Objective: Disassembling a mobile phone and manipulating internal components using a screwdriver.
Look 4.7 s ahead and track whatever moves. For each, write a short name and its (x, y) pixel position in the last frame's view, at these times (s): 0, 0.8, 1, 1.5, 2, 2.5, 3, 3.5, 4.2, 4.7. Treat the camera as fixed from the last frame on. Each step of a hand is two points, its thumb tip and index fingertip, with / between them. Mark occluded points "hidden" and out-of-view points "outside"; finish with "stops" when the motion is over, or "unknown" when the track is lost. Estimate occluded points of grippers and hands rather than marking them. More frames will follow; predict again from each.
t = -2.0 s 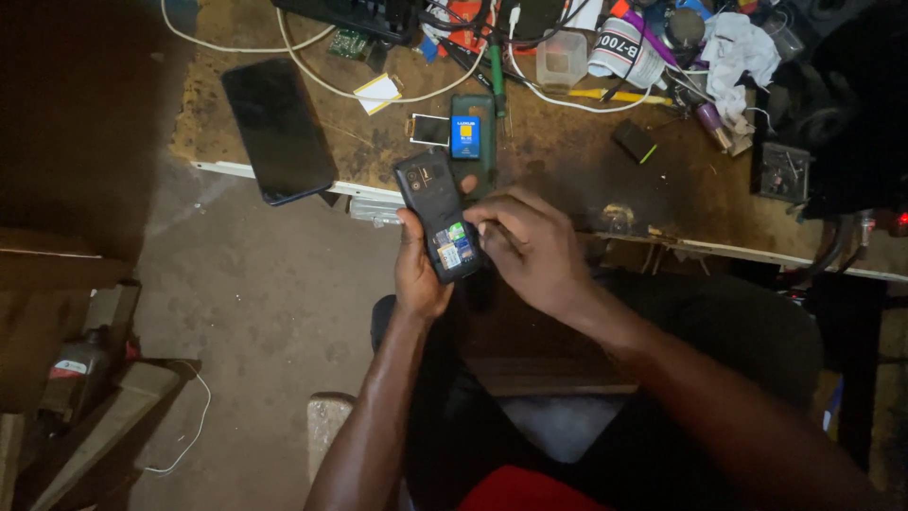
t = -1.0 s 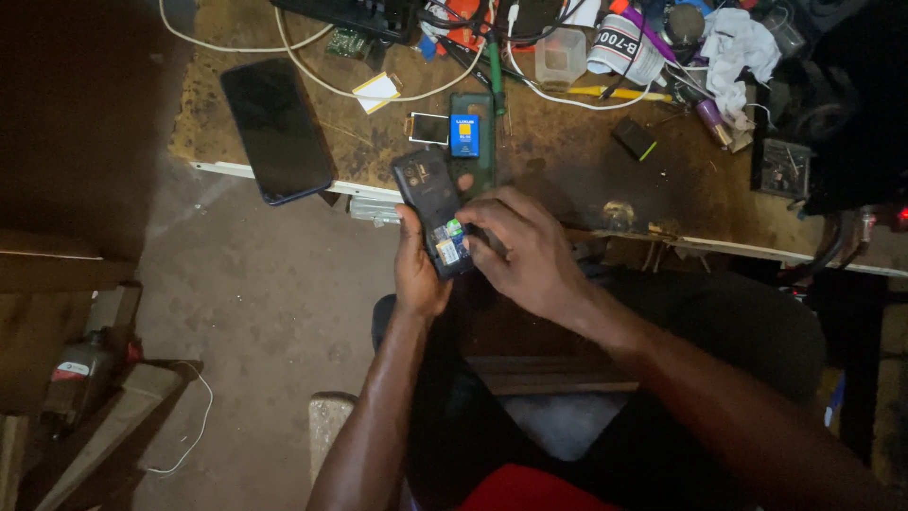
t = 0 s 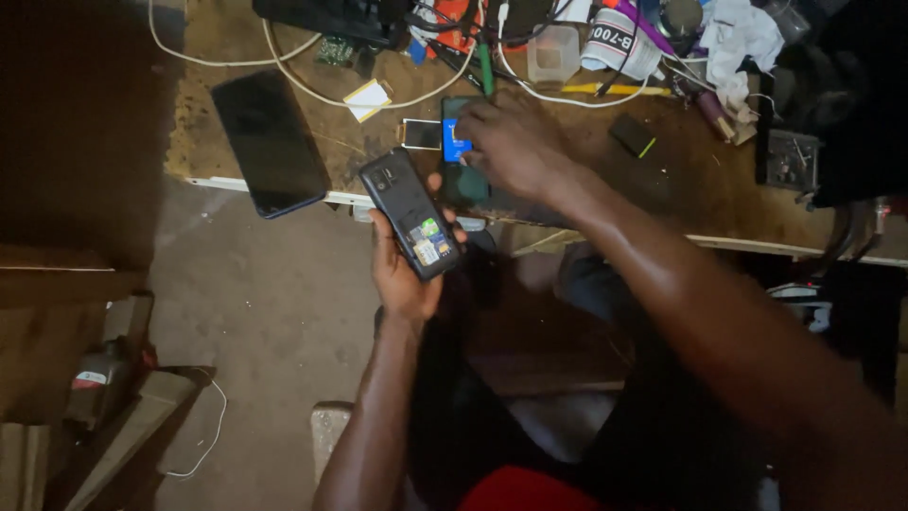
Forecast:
black phone with open back: (410, 214) (402, 215) (408, 214) (408, 211) (403, 211) (399, 205) (377, 173) (386, 134) (432, 109) (473, 86)
blue phone battery: (457, 139) (459, 138) (433, 214) (425, 242) (417, 241) (416, 235) (402, 203) (394, 166) (421, 144) (444, 126)
left hand: (373, 215)/(423, 179) (366, 214)/(431, 180) (376, 211)/(423, 188) (373, 198)/(410, 193) (377, 201)/(412, 188) (412, 207)/(411, 200) (390, 187)/(352, 156) (404, 157)/(359, 134) (441, 100)/(400, 52) outside
right hand: (470, 158)/(461, 135) (466, 139)/(446, 112) (445, 206)/(422, 176) (425, 238)/(413, 223) (425, 242)/(425, 240) (529, 50)/(509, 45) outside outside (608, 90)/(603, 82) outside

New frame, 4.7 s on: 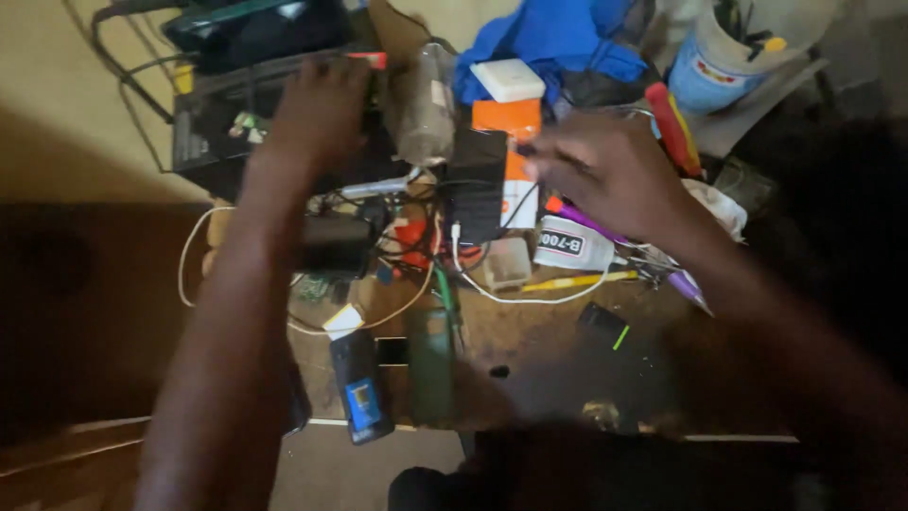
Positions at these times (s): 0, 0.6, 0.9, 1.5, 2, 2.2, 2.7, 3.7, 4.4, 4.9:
black keypad phone with colour screen: (338, 98) (370, 78) (385, 148) (435, 166) (407, 167) (398, 176) (408, 184) (370, 188) (431, 169) (343, 101)
black charging cable: (528, 153) (490, 128) (480, 159) (519, 171) (510, 178) (495, 198) (471, 230) (468, 236) hidden hidden
left hand: (355, 128)/(366, 65) (397, 164)/(412, 99) (428, 164)/(405, 137) (493, 171)/(479, 151) (420, 157)/(421, 142) (400, 157)/(414, 146) (399, 163)/(436, 157) (392, 195)/(373, 176) (426, 309)/(388, 253) (369, 436)/(348, 414)
right hand: (530, 164)/(527, 155) (464, 153)/(475, 173) (464, 190)/(454, 179) (537, 179)/(511, 162) (516, 194)/(516, 171) (501, 213)/(510, 205) (476, 240)/(488, 233) (456, 242)/(477, 222) (438, 211)/(451, 129) (370, 104)/(388, 105)

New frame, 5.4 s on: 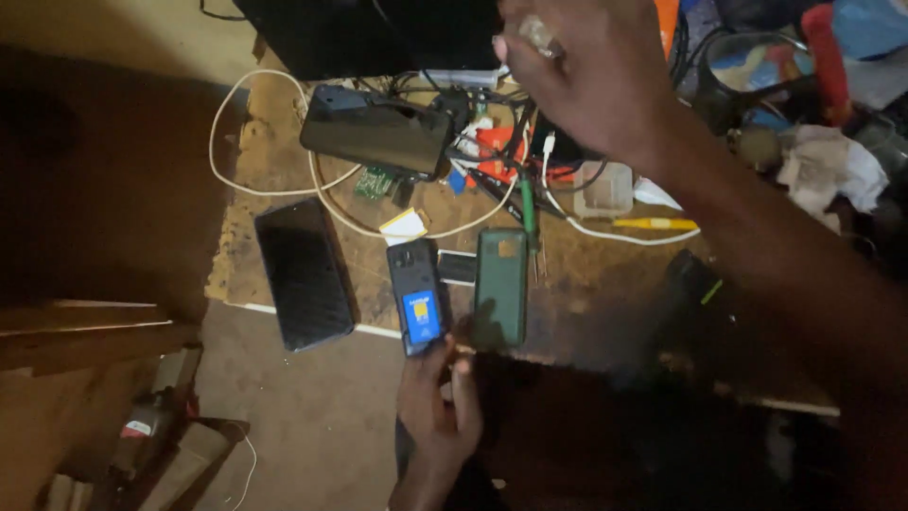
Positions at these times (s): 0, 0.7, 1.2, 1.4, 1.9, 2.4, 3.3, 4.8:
black phone with open back: (418, 295) (414, 303) (419, 308) (420, 306) (410, 299) (407, 301) (406, 319) (458, 401)
blue phone battery: (421, 315) (417, 317) (422, 319) (423, 319) (415, 312) (416, 322) (420, 338) (466, 421)
green screwdriver: (529, 206) (529, 206) (528, 192) (527, 190) (558, 188) (604, 235) (569, 281) (524, 367)
left hand: (461, 368)/(448, 342) (412, 331)/(380, 325) (413, 337)/(382, 317) (412, 339)/(378, 312) (409, 338)/(367, 309) (416, 328)/(389, 294) (430, 330)/(414, 301) (431, 369)/(465, 309)
right hand: (504, 37)/(513, 26) (603, 333)/(610, 312) (534, 244)/(520, 223) (535, 234)/(515, 224) (569, 238)/(558, 207) (640, 272)/(617, 236) (568, 286)/(585, 253) (526, 384)/(539, 354)

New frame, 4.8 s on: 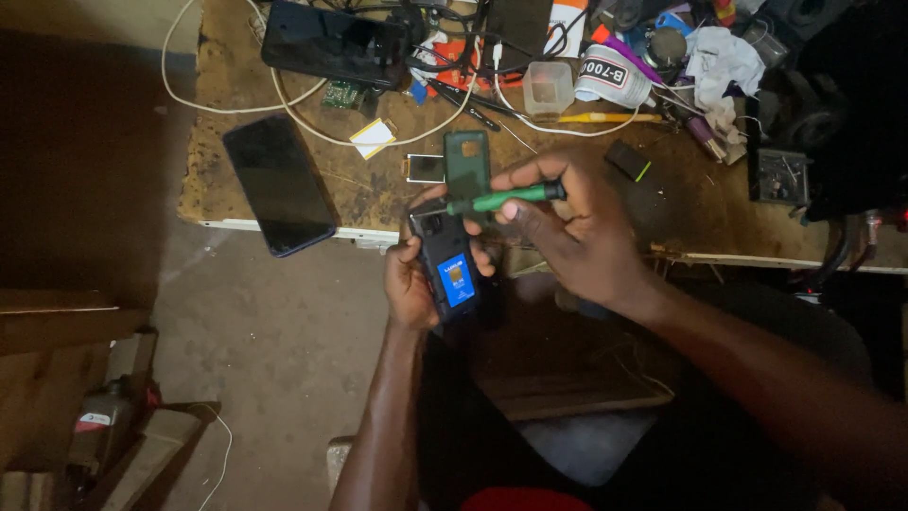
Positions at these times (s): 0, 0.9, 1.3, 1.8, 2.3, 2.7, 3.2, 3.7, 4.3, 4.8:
green screwdriver: (504, 199) (503, 203) (499, 218) (489, 224) (452, 242) (455, 235) (444, 217) (450, 211) (438, 219) (451, 213)
left hand: (419, 240)/(443, 192) (419, 244)/(441, 189) (403, 222)/(452, 203) (402, 226)/(454, 205) (389, 221)/(445, 201) (401, 216)/(445, 204) (376, 215)/(416, 197) (382, 211)/(437, 207) (383, 214)/(436, 217) (391, 221)/(438, 224)
right hand: (507, 210)/(515, 183) (509, 207)/(520, 180) (501, 231)/(511, 198) (492, 235)/(498, 209) (474, 260)/(467, 255) (439, 235)/(450, 215) (431, 219)/(432, 200) (429, 219)/(428, 184) (414, 234)/(427, 203) (421, 218)/(430, 200)

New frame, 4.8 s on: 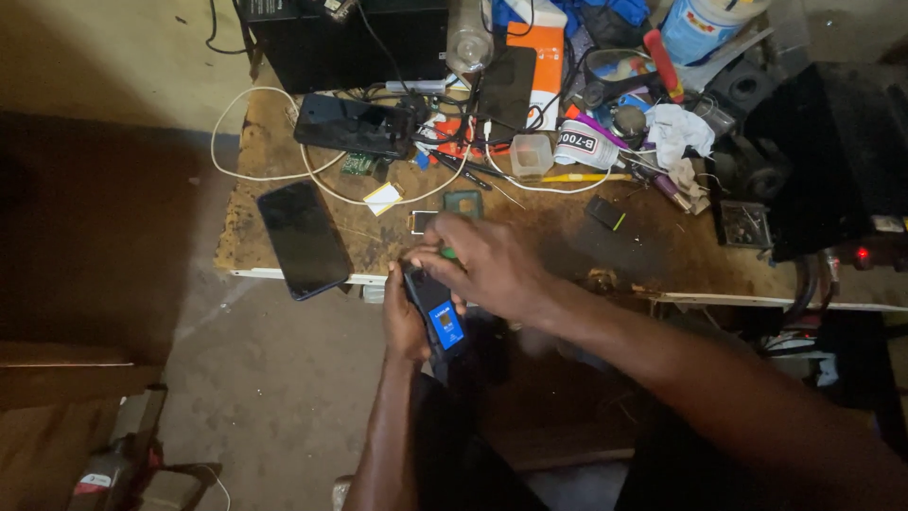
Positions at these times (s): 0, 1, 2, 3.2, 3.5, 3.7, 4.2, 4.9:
black phone with open back: (436, 308) (440, 309) (419, 297) (425, 299) (425, 297) (427, 298) (433, 305) (434, 307)
blue phone battery: (447, 325) (449, 326) (433, 310) (438, 313) (436, 313) (440, 314) (444, 322) (444, 324)
green screwdriver: (447, 253) (442, 259) (496, 224) (493, 222) (498, 215) (504, 209) (492, 224) (478, 231)
left hand: (397, 266)/(439, 268) (394, 256)/(447, 271) (357, 265)/(405, 240) (367, 262)/(410, 245) (368, 262)/(411, 243) (375, 258)/(415, 241) (386, 265)/(426, 243) (386, 267)/(426, 243)
right hand: (422, 256)/(429, 242) (426, 262)/(427, 244) (484, 233)/(478, 214) (488, 226)/(478, 205) (491, 221)/(480, 197) (488, 215)/(484, 194) (472, 232)/(470, 210) (466, 236)/(465, 207)

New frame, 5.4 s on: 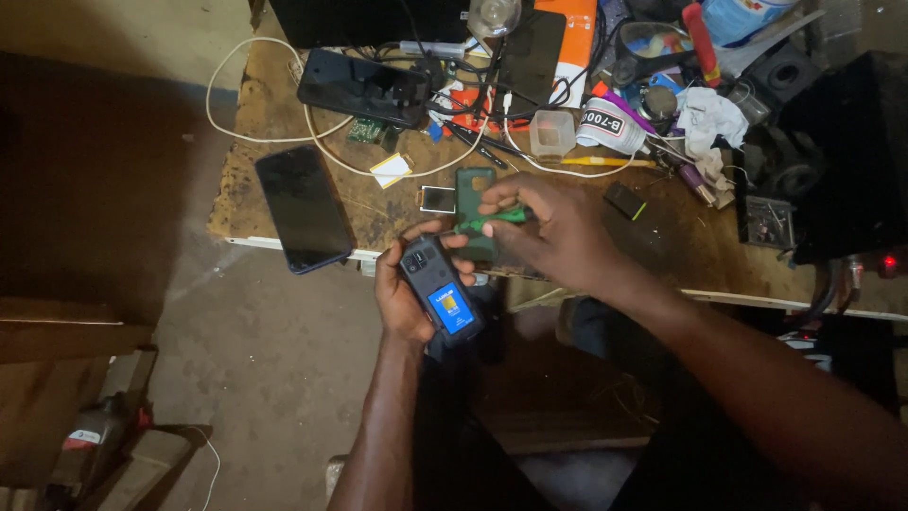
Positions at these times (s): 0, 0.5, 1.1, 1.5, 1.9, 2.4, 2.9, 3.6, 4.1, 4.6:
black phone with open back: (441, 291) (440, 290) (445, 293) (438, 289) (440, 290) (440, 289) (443, 293) (424, 279) (416, 273) (415, 273)
blue phone battery: (451, 308) (450, 309) (454, 311) (448, 308) (450, 310) (449, 308) (452, 312) (440, 295) (428, 289) (429, 287)
green screwdriver: (495, 220) (475, 237) (477, 235) (463, 236) (465, 235) (466, 235) (463, 240) (517, 200) (508, 209) (504, 210)
left hand: (394, 245)/(438, 224) (402, 244)/(439, 229) (406, 244)/(454, 237) (398, 242)/(452, 244) (405, 249)/(450, 241) (402, 243)/(446, 233) (407, 246)/(450, 237) (369, 258)/(414, 224) (375, 245)/(421, 223) (374, 258)/(419, 226)
right hand: (486, 225)/(484, 195) (469, 246)/(462, 218) (457, 229)/(462, 214) (445, 247)/(443, 216) (451, 232)/(462, 218) (452, 241)/(459, 216) (450, 242)/(456, 228) (511, 210)/(507, 187) (498, 217)/(493, 196) (493, 214)/(490, 194)

